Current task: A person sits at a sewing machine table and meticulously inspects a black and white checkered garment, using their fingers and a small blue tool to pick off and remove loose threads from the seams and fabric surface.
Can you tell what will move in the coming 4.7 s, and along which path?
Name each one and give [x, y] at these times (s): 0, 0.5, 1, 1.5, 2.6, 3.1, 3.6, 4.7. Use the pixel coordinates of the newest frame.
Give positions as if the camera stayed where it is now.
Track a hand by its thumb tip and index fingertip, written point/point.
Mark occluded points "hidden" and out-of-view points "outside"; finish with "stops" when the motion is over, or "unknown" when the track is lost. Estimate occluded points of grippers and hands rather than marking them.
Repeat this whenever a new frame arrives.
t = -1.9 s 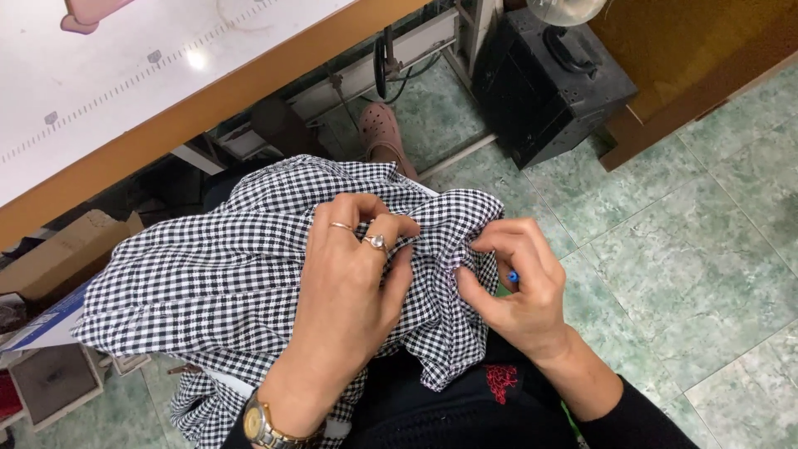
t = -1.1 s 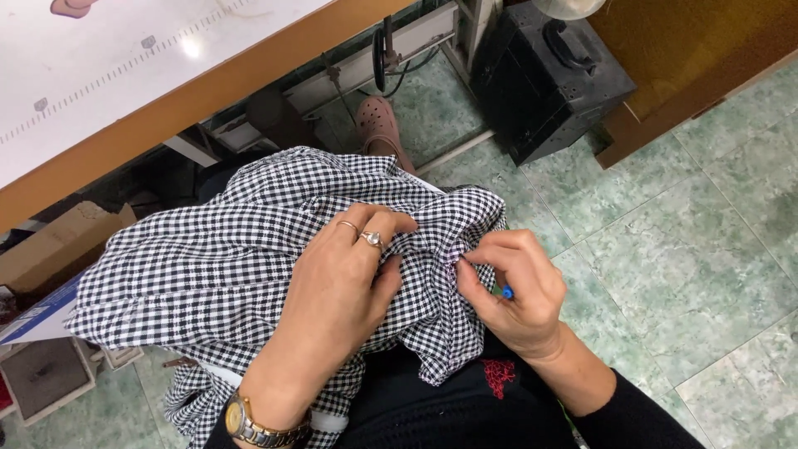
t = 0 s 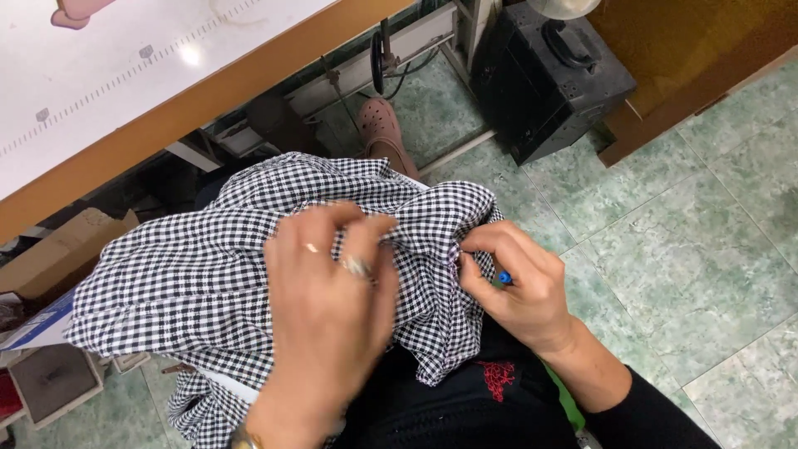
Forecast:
black and white checkered garment: [256, 259] [292, 264] [291, 265] [288, 267] [278, 265] [279, 265] [271, 264] [335, 311]
small blue seam ripper: [504, 278] [527, 284] [504, 287] [504, 298] [502, 290] [496, 282] [514, 281] [545, 267]
left hand: [392, 252]/[392, 226] [430, 269]/[438, 239] [441, 272]/[440, 237] [442, 274]/[444, 239] [414, 229]/[404, 227] [416, 236]/[407, 237] [393, 253]/[383, 260] [424, 196]/[398, 199]
right hand: [464, 251]/[464, 247] [482, 253]/[482, 255] [454, 258]/[456, 249] [453, 271]/[455, 256] [450, 263]/[464, 243] [442, 258]/[455, 250] [459, 255]/[472, 254] [486, 243]/[497, 246]

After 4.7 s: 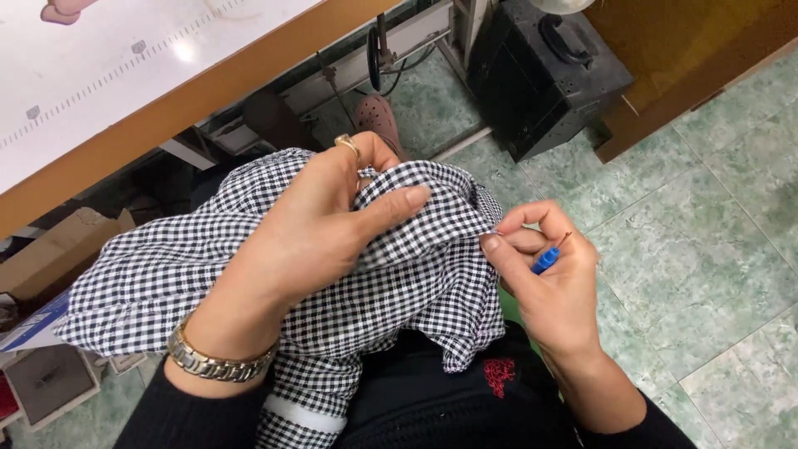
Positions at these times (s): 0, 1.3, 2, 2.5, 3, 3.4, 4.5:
black and white checkered garment: [337, 306] [336, 307] [369, 281] [263, 271] [349, 280] [296, 297] [291, 302]
small blue seam ripper: [547, 259] [535, 264] [532, 253] [538, 251] [546, 236] [548, 235] [556, 235]
left hand: [426, 188]/[400, 192] [429, 233]/[414, 242] [350, 229]/[352, 241] [392, 214]/[400, 238] [313, 226]/[321, 235] [241, 258]/[231, 260] [147, 297]/[138, 286]
right hand: [488, 236]/[499, 238] [477, 245]/[485, 243] [477, 236]/[485, 239] [480, 233]/[490, 237] [487, 223]/[496, 224] [494, 220]/[503, 224] [507, 215]/[515, 220]

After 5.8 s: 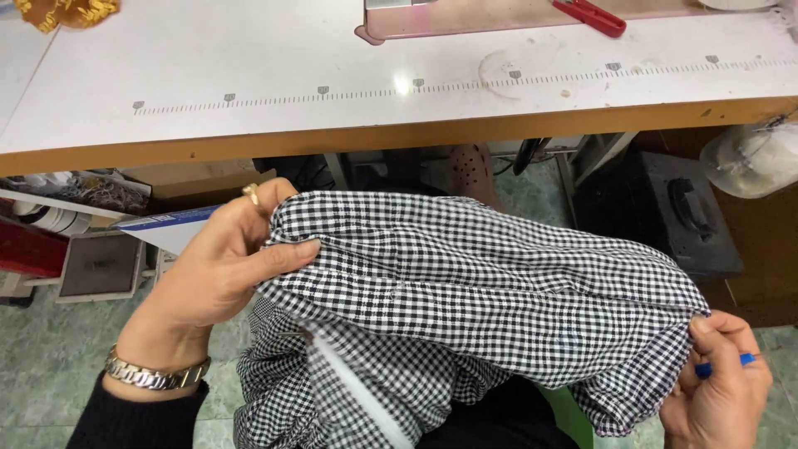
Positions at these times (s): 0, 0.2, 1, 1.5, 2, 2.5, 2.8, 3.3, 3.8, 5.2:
black and white checkered garment: [449, 293] [450, 291] [464, 292] [468, 303] [466, 309] [475, 307] [474, 307] [464, 295] [511, 318] [479, 266]
small blue seam ripper: [741, 360] [742, 362] [738, 368] [733, 364] [731, 365] [719, 366] [722, 363] [731, 371] [737, 374] [696, 368]
left hand: [317, 245]/[307, 230] [335, 251]/[333, 228] [503, 411]/[517, 389] [407, 370]/[428, 348] [404, 343]/[406, 327] [387, 280]/[377, 208] [397, 275]/[401, 198] [599, 306]/[626, 289] [537, 259]/[530, 215] [706, 310]/[689, 304]
right hand: [696, 320]/[703, 328] [696, 323]/[703, 331] [692, 325]/[699, 335] [687, 325]/[693, 334] [686, 326]/[690, 334] [674, 333]/[683, 337] [675, 329]/[684, 334] [681, 332]/[692, 341] [686, 335]/[695, 344] [643, 348]/[657, 345]

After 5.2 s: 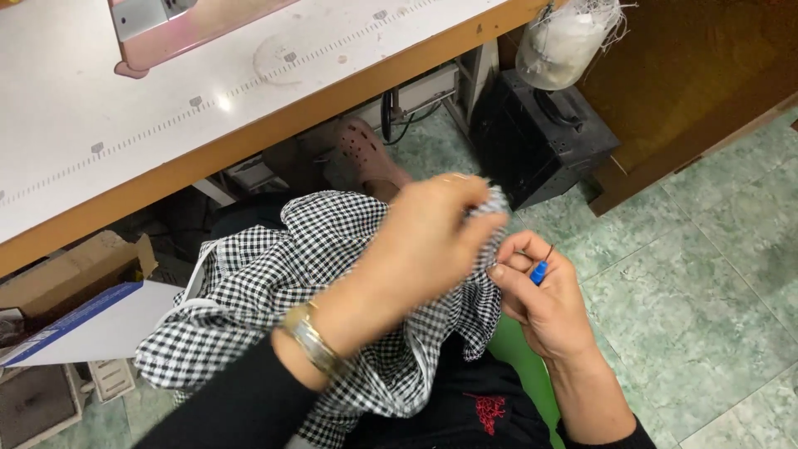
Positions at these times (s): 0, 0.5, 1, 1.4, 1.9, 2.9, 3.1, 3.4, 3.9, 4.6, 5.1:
black and white checkered garment: [312, 268] [354, 299] [356, 306] [348, 311] [350, 315] [341, 305] [341, 304] [343, 307] [339, 310] [337, 313] [321, 321]
small blue seam ripper: [540, 271] hidden hidden hidden hidden hidden hidden hidden hidden hidden [579, 256]
left hand: [498, 228]/[489, 227] [513, 408]/[543, 371] [345, 420]/[353, 372] [296, 424]/[306, 402] [306, 414]/[331, 418] outside/[277, 362] [256, 427]/[267, 357] [238, 380]/[251, 364] [236, 393]/[234, 385] [222, 393]/[208, 379] [162, 300]/[168, 307]
right hand: [497, 272]/[506, 264] [517, 268]/[526, 262] [505, 255]/[507, 249] [504, 250]/[505, 243] [505, 258]/[503, 249] [538, 261]/[523, 238] [536, 258]/[523, 234] [539, 255]/[525, 234] [541, 255]/[526, 233] [544, 251]/[532, 234] [569, 235]/[581, 248]

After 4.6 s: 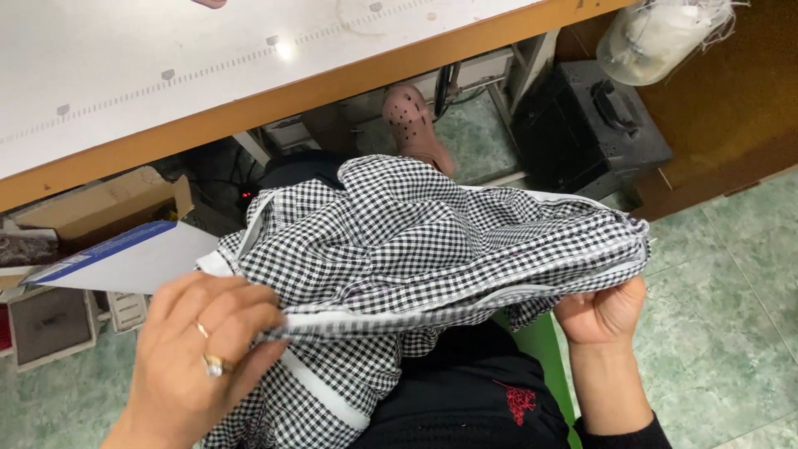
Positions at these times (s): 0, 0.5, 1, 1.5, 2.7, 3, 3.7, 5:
black and white checkered garment: [393, 274] [379, 279] [384, 272] [389, 276] [417, 274] [377, 262] [386, 259] [413, 263]
small blue seam ripper: hidden [646, 257] [646, 258] [656, 259] hidden hidden [661, 262] [658, 264]
left hand: [287, 331]/[274, 314] [244, 228]/[246, 237] [237, 200]/[264, 222] [246, 269]/[258, 240] unknown
right hand: [606, 247]/[595, 228] [640, 234]/[649, 249] [637, 233]/[653, 248] [646, 233]/[661, 249] [692, 249]/[682, 223] [640, 254]/[628, 256] [621, 277]/[615, 259] [620, 277]/[617, 256]

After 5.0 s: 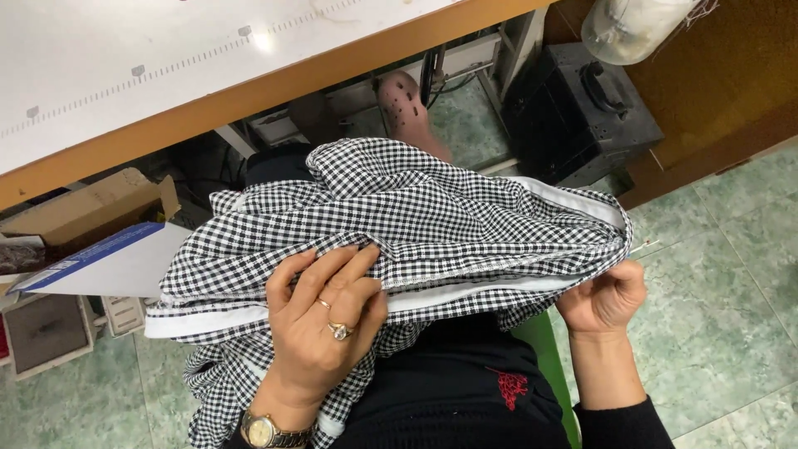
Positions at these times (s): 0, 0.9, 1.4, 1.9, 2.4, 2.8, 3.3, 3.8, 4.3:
black and white checkered garment: [393, 256] [350, 271] [364, 269] [362, 269] [357, 269] [364, 265] [398, 247] [370, 245] [376, 245]
small blue seam ripper: [641, 246] [640, 247] [640, 247] [640, 249] [639, 249] [636, 249] [635, 252] [631, 253] [626, 262]
left hand: [382, 280]/[374, 291] [179, 334]/[172, 327] [266, 288]/[238, 237] [220, 245]/[228, 231] [218, 254]/[218, 242] [293, 274]/[306, 277] [381, 265]/[380, 249] [384, 273]/[382, 290] [352, 284]/[365, 302]
right hand: [604, 261]/[600, 239] [604, 256]/[604, 245] [609, 258]/[607, 239] [609, 257]/[604, 239] [609, 260]/[603, 233] [603, 258]/[600, 258] [599, 264]/[590, 232] [590, 265]/[583, 243] [591, 268]/[602, 251]

